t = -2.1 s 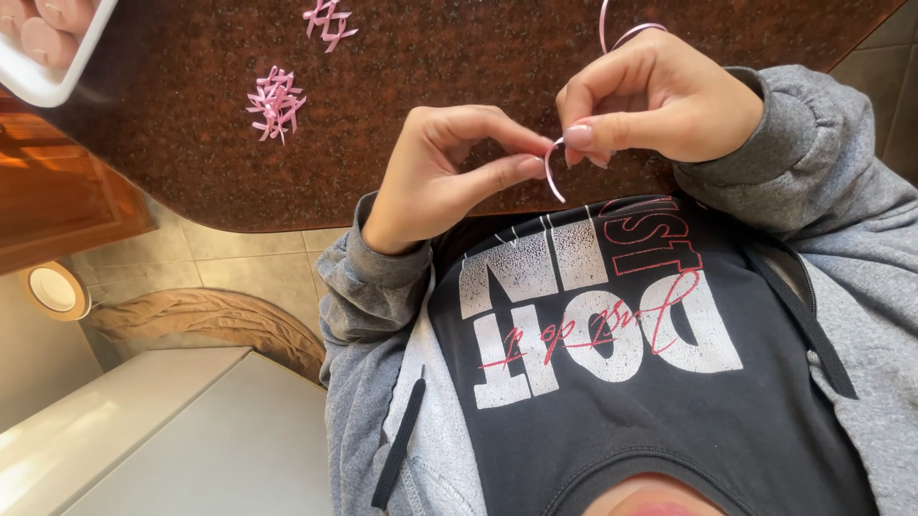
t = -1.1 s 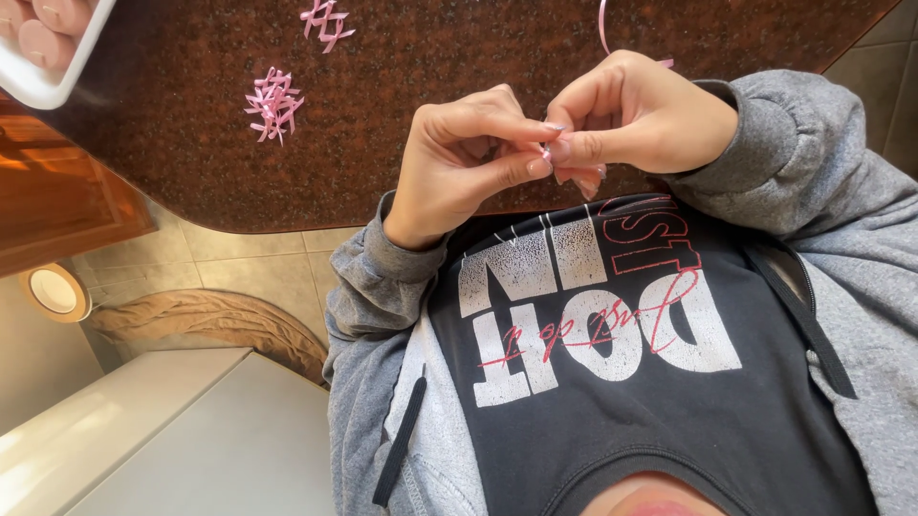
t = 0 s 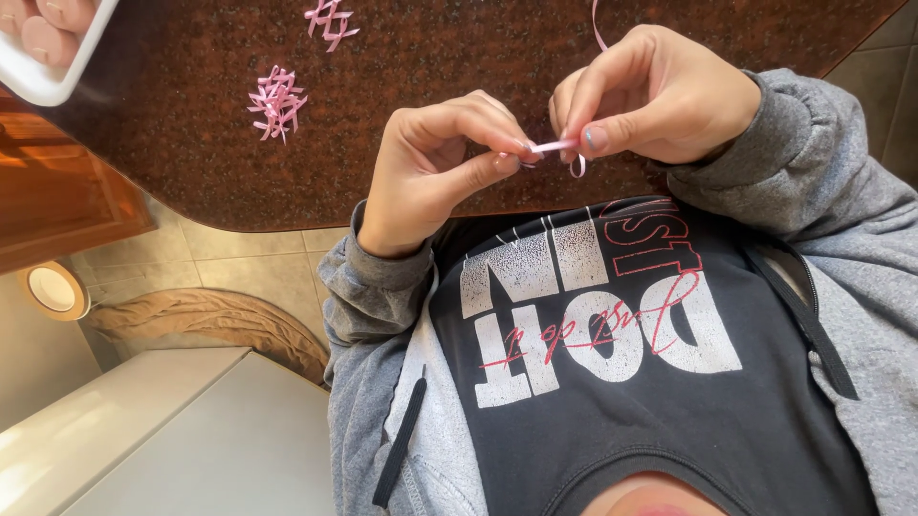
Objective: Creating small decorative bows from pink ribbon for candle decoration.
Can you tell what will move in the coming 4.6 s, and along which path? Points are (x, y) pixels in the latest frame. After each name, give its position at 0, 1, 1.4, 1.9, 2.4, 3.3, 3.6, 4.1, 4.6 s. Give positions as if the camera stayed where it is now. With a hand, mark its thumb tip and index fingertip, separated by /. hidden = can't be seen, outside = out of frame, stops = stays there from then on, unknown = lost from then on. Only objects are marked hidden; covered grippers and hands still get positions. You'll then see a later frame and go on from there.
thin pink ribbon strand: (554, 146) (542, 116) (549, 121) (553, 124) (557, 120) (552, 127) (554, 127) (552, 124) (548, 121)
left hand: (518, 159)/(518, 155) (534, 122)/(526, 117) (542, 126)/(522, 102) (535, 135)/(531, 133) (530, 155)/(520, 105) (532, 130)/(537, 132) (530, 129)/(536, 131) (532, 130)/(534, 134) (543, 127)/(541, 129)
right hand: (579, 149)/(572, 150) (537, 114)/(533, 97) (545, 115)/(547, 110) (561, 101)/(564, 112) (577, 89)/(572, 98) (555, 115)/(558, 120) (557, 113)/(556, 114) (547, 124)/(558, 102) (554, 114)/(553, 107)

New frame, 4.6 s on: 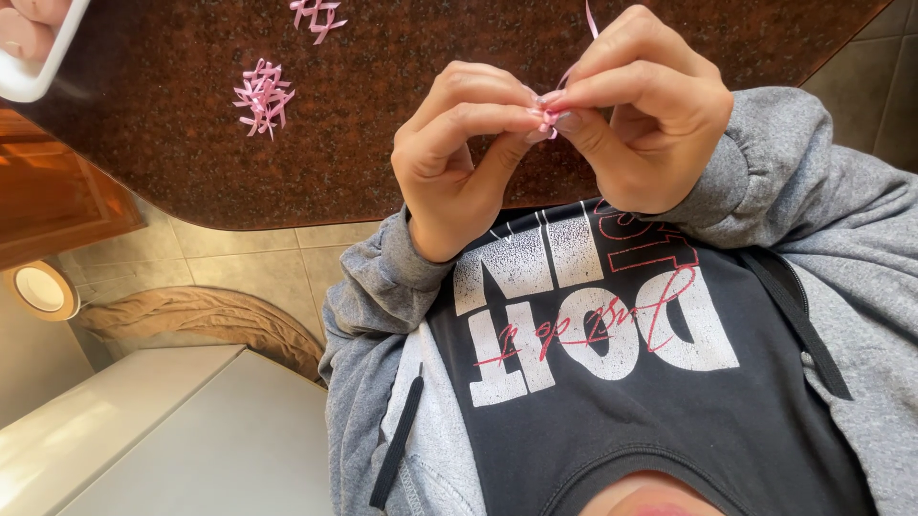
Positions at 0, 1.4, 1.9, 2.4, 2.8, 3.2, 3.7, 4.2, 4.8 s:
thin pink ribbon strand: (548, 115) (542, 119) (539, 117) (536, 104) (518, 105) (532, 86) (540, 107) (549, 124) (549, 115)
left hand: (543, 121)/(541, 123) (516, 125)/(534, 115) (509, 126)/(530, 116) (503, 108)/(523, 93) (501, 92)/(501, 100) (520, 93)/(514, 101) (513, 118)/(517, 89) (513, 133)/(534, 133) (537, 130)/(538, 122)
right hand: (554, 108)/(553, 100) (545, 114)/(551, 107) (537, 111)/(538, 107) (543, 84)/(534, 83) (530, 98)/(516, 88) (533, 83)/(539, 80) (557, 79)/(528, 103) (563, 116)/(562, 124) (561, 114)/(563, 120)

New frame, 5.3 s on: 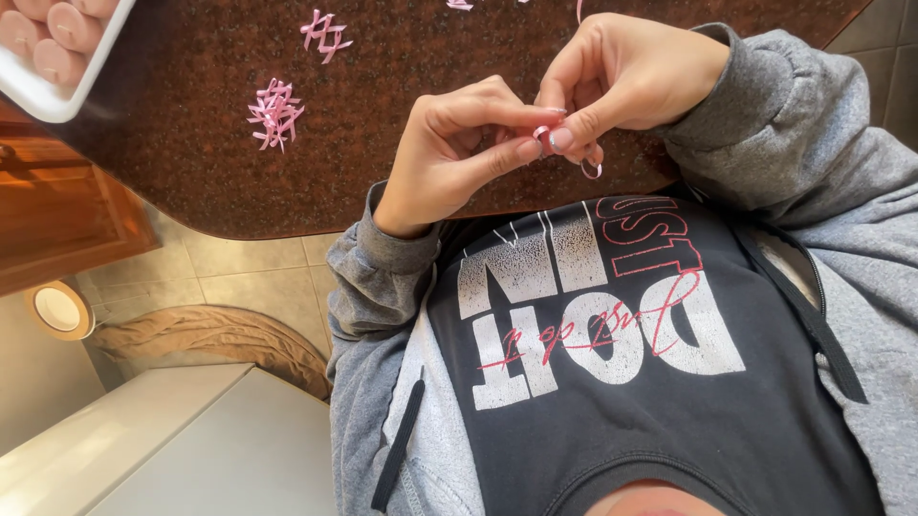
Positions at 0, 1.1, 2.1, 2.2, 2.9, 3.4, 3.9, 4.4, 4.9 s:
thin pink ribbon strand: (545, 135) (545, 115) (542, 121) (543, 116) (539, 128) (534, 112) (542, 137) (528, 112) (515, 106)
left hand: (542, 147)/(554, 121) (512, 133)/(524, 140) (525, 127)/(534, 123) (526, 129)/(534, 123) (521, 149)/(528, 150) (512, 125)/(520, 119) (525, 145)/(543, 133) (511, 122)/(527, 123) (502, 105)/(511, 100)
right hand: (558, 150)/(553, 148) (562, 119)/(556, 121) (531, 112)/(544, 103) (538, 105)/(550, 104) (538, 125)/(555, 119) (531, 110)/(553, 107) (530, 140)/(554, 128) (526, 140)/(541, 116) (517, 97)/(523, 91)

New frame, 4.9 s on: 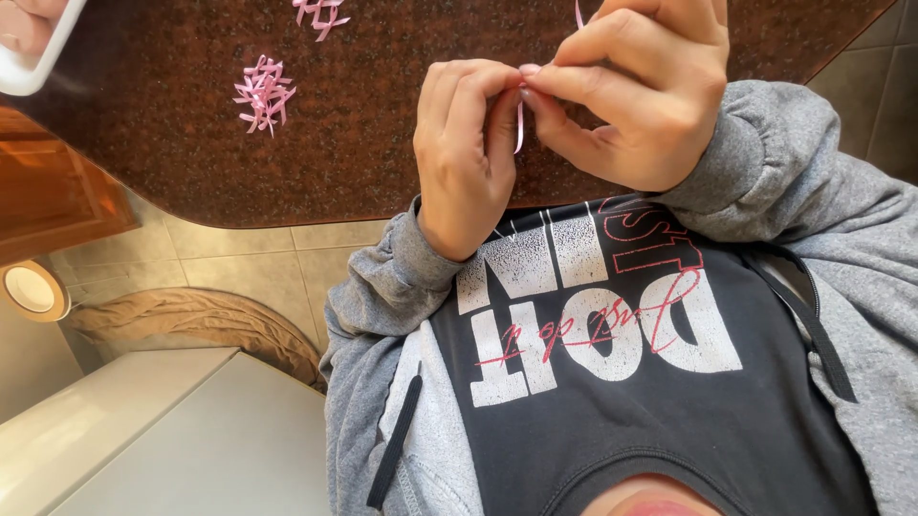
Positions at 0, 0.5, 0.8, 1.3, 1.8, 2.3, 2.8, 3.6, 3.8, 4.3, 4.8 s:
thin pink ribbon strand: (522, 89) (531, 69) (527, 65) (536, 72) (534, 66) (541, 84) (538, 82) (525, 72) (530, 69) (531, 78) (525, 76)
left hand: (508, 87)/(517, 83) (515, 80)/(529, 64) (516, 81)/(520, 65) (516, 78)/(527, 72) (516, 79)/(524, 65) (531, 95)/(541, 80) (541, 105)/(538, 83) (527, 88)/(524, 64) (527, 88)/(527, 63) (533, 97)/(529, 72) (525, 95)/(522, 66)
right hand: (525, 78)/(530, 73) (527, 64)/(539, 74) (537, 63)/(547, 72) (544, 61)/(555, 65) (539, 56)/(538, 53) (545, 79)/(554, 75) (541, 69)/(552, 71) (527, 64)/(536, 67) (528, 65)/(549, 66) (532, 77)/(550, 72) (533, 78)/(534, 66)

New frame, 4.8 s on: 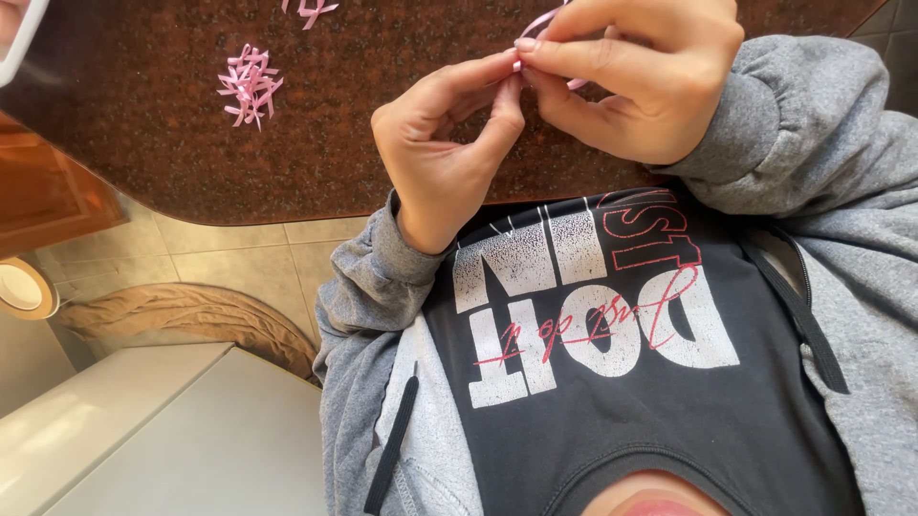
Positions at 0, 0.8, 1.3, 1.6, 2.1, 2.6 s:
thin pink ribbon strand: (519, 64) (525, 66) (527, 59) (524, 57) (522, 83) (537, 135)
left hand: (520, 85)/(516, 54) (517, 78)/(518, 43) (515, 71)/(521, 56) (516, 71)/(522, 57) (510, 82)/(507, 79) (496, 173)/(498, 179)
right hand: (527, 66)/(528, 54) (533, 53)/(531, 53) (536, 49)/(541, 49) (531, 48)/(540, 49) (513, 99)/(541, 86) outside

